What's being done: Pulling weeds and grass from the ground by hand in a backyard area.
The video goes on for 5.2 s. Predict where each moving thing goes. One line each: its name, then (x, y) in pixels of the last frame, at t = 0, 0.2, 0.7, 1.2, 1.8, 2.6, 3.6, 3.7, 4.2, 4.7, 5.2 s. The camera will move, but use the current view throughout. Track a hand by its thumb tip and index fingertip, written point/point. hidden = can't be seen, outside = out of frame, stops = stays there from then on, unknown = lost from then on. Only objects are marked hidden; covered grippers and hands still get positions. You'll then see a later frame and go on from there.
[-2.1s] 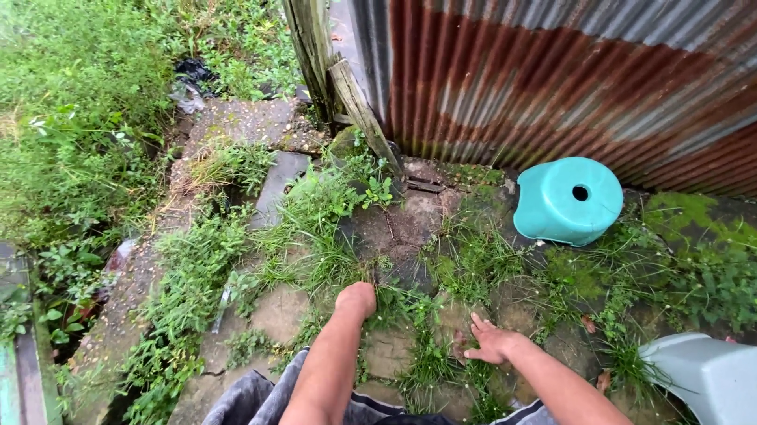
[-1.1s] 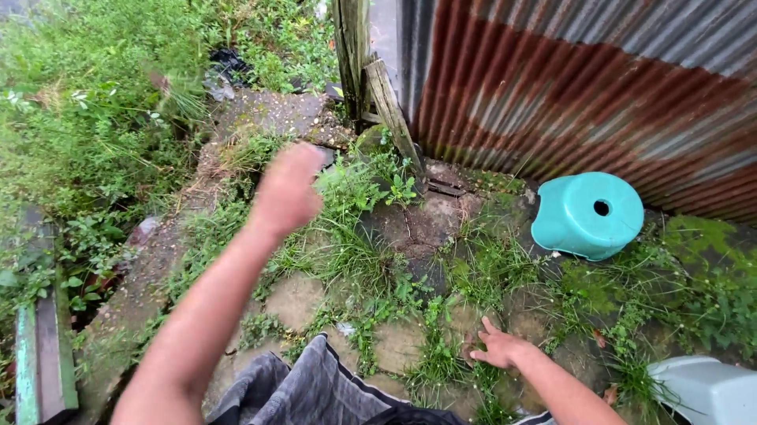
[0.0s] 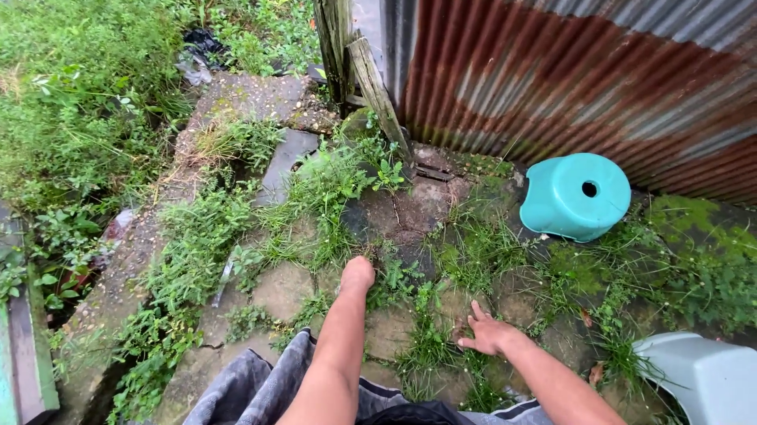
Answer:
long-bladed grass tuft: (341, 248) (343, 251) (344, 254) (341, 253) (341, 255) (191, 108) (152, 224) stops
broad-leaved weed: (388, 177) (388, 177) (388, 177) (388, 177) (388, 177) (388, 177) (388, 177) (388, 177) (379, 176) (375, 210) (334, 229)
left hand: (364, 275)/(367, 276) (368, 269)/(368, 275) (369, 265)/(370, 274) (368, 265)/(369, 278) (368, 266)/(369, 279) (222, 155)/(206, 157) (392, 234)/(412, 223) (391, 228)/(417, 213) (382, 207)/(391, 180) (377, 220)/(378, 225) (333, 231)/(313, 243)
right hand: (456, 345)/(469, 320) (457, 346)/(469, 320) (454, 348)/(467, 320) (453, 348)/(468, 319) (452, 349)/(467, 320) (460, 340)/(470, 317) (474, 369)/(456, 329) (468, 370)/(455, 327) (448, 364)/(454, 319) (448, 362)/(455, 322) (448, 370)/(455, 330)

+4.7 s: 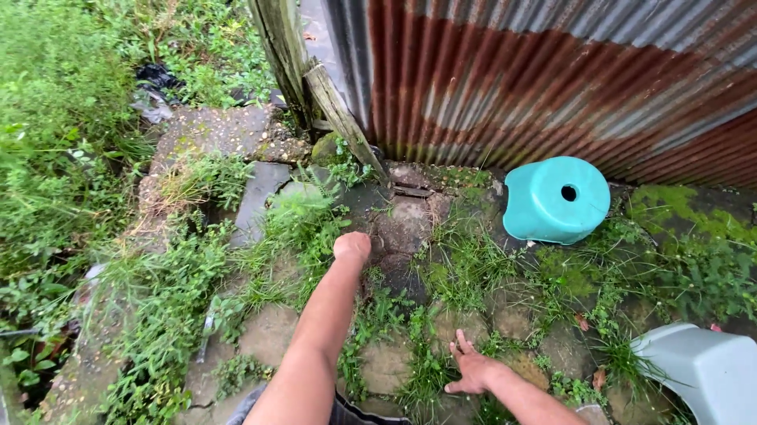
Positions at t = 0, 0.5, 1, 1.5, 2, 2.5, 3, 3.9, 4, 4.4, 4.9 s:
broad-leaved weed: (355, 236) (310, 271) hidden hidden hidden hidden hidden hidden hidden hidden hidden
small dark leafy weed: (348, 169) (348, 169) (348, 169) (348, 169) (349, 179) (359, 208) (352, 279) hidden hidden hidden hidden
short grass tuft: hidden hidden hidden hidden hidden hidden hidden (276, 292) (276, 292) (278, 313) (248, 323)
left hand: (358, 247)/(360, 250) (310, 273)/(291, 288) (186, 225)/(181, 230) (363, 197)/(369, 179) (361, 190)/(355, 176) (358, 216)/(357, 220) (346, 265)/(340, 273) (314, 317)/(320, 267) (309, 310)/(313, 274) (302, 302)/(304, 297) (272, 269)/(280, 283)
right hand: (447, 393)/(450, 345) (448, 401)/(451, 355) (445, 397)/(447, 350) (471, 382)/(450, 341) (447, 393)/(448, 347) (463, 391)/(451, 342) (437, 400)/(449, 351) (442, 388)/(456, 367) (434, 383)/(451, 372) (423, 380)/(421, 334) outside/(464, 396)

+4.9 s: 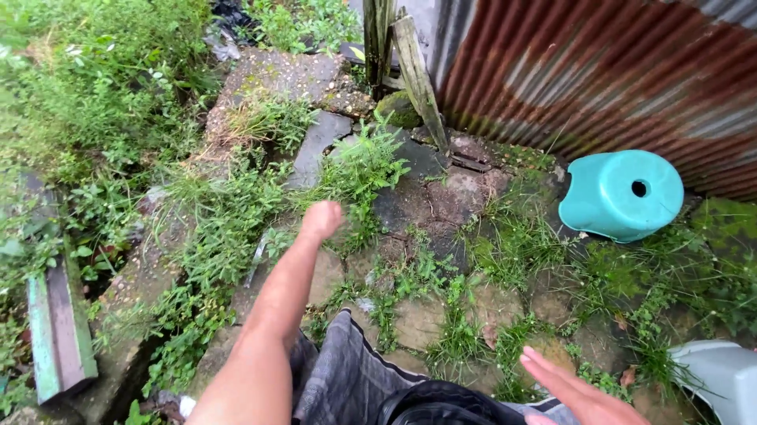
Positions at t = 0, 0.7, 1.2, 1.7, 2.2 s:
left hand: (330, 209)/(335, 223) (330, 256)/(333, 228) (304, 233)/(305, 233) (326, 251)/(314, 219) (302, 244)/(308, 224)
right hand: (530, 424)/(518, 352) outside/(515, 364) (521, 402)/(500, 369) (510, 418)/(495, 363) (497, 419)/(493, 375)

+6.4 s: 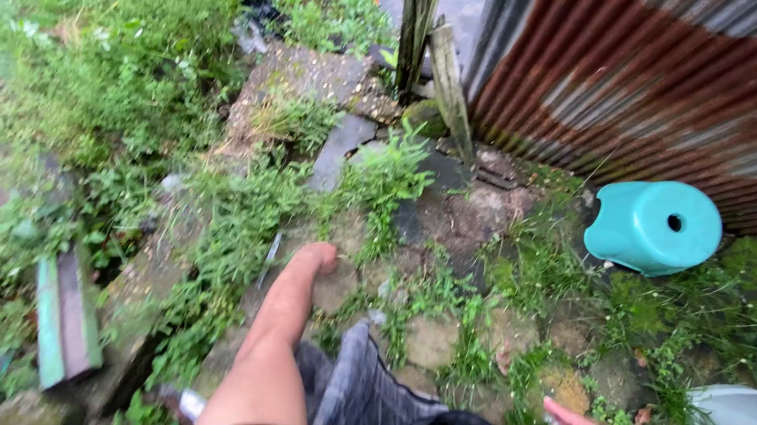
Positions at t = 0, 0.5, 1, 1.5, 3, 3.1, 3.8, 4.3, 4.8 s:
left hand: (333, 264)/(329, 263) (295, 213)/(264, 182) (412, 209)/(388, 166) (397, 181)/(396, 185) (341, 164)/(339, 179) (369, 211)/(377, 224) (318, 172)/(297, 147) (401, 218)/(407, 212) (398, 212)/(398, 219)

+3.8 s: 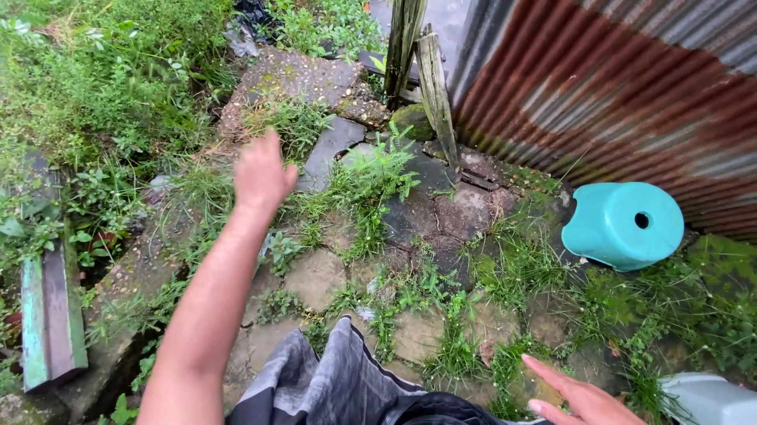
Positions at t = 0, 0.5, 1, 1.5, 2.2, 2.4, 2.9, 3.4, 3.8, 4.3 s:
small green weed bunch: (368, 221) (368, 221) (376, 210) (373, 207) (372, 205) (382, 202) (380, 202) (327, 197) (142, 137) hidden
left hand: (295, 168)/(274, 143) (378, 215)/(384, 210) (375, 209)/(375, 216) (365, 210)/(369, 219) (373, 213)/(368, 215) (378, 204)/(380, 213) (377, 211)/(375, 214) (327, 205)/(326, 216) (241, 175)/(190, 156) (359, 248)/(378, 210)
right hand: (527, 400)/(520, 354) (516, 412)/(512, 365) outside/(518, 377) outside/(521, 384) outside/(524, 381) unknown

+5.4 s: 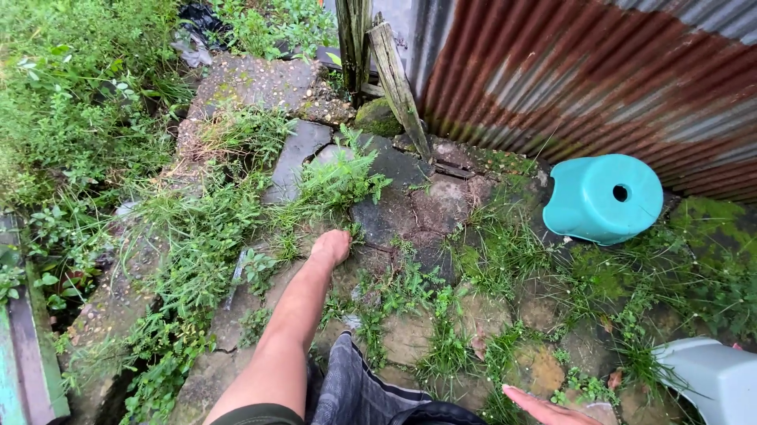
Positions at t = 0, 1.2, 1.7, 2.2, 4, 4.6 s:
feathery light green weed: (343, 179) (343, 179) (343, 179) (343, 179) (297, 208) hidden
left hand: (339, 243)/(343, 247) (350, 253)/(352, 236) (345, 246)/(339, 253) (338, 262)/(335, 270) (339, 193)/(332, 192) (346, 210)/(342, 218)

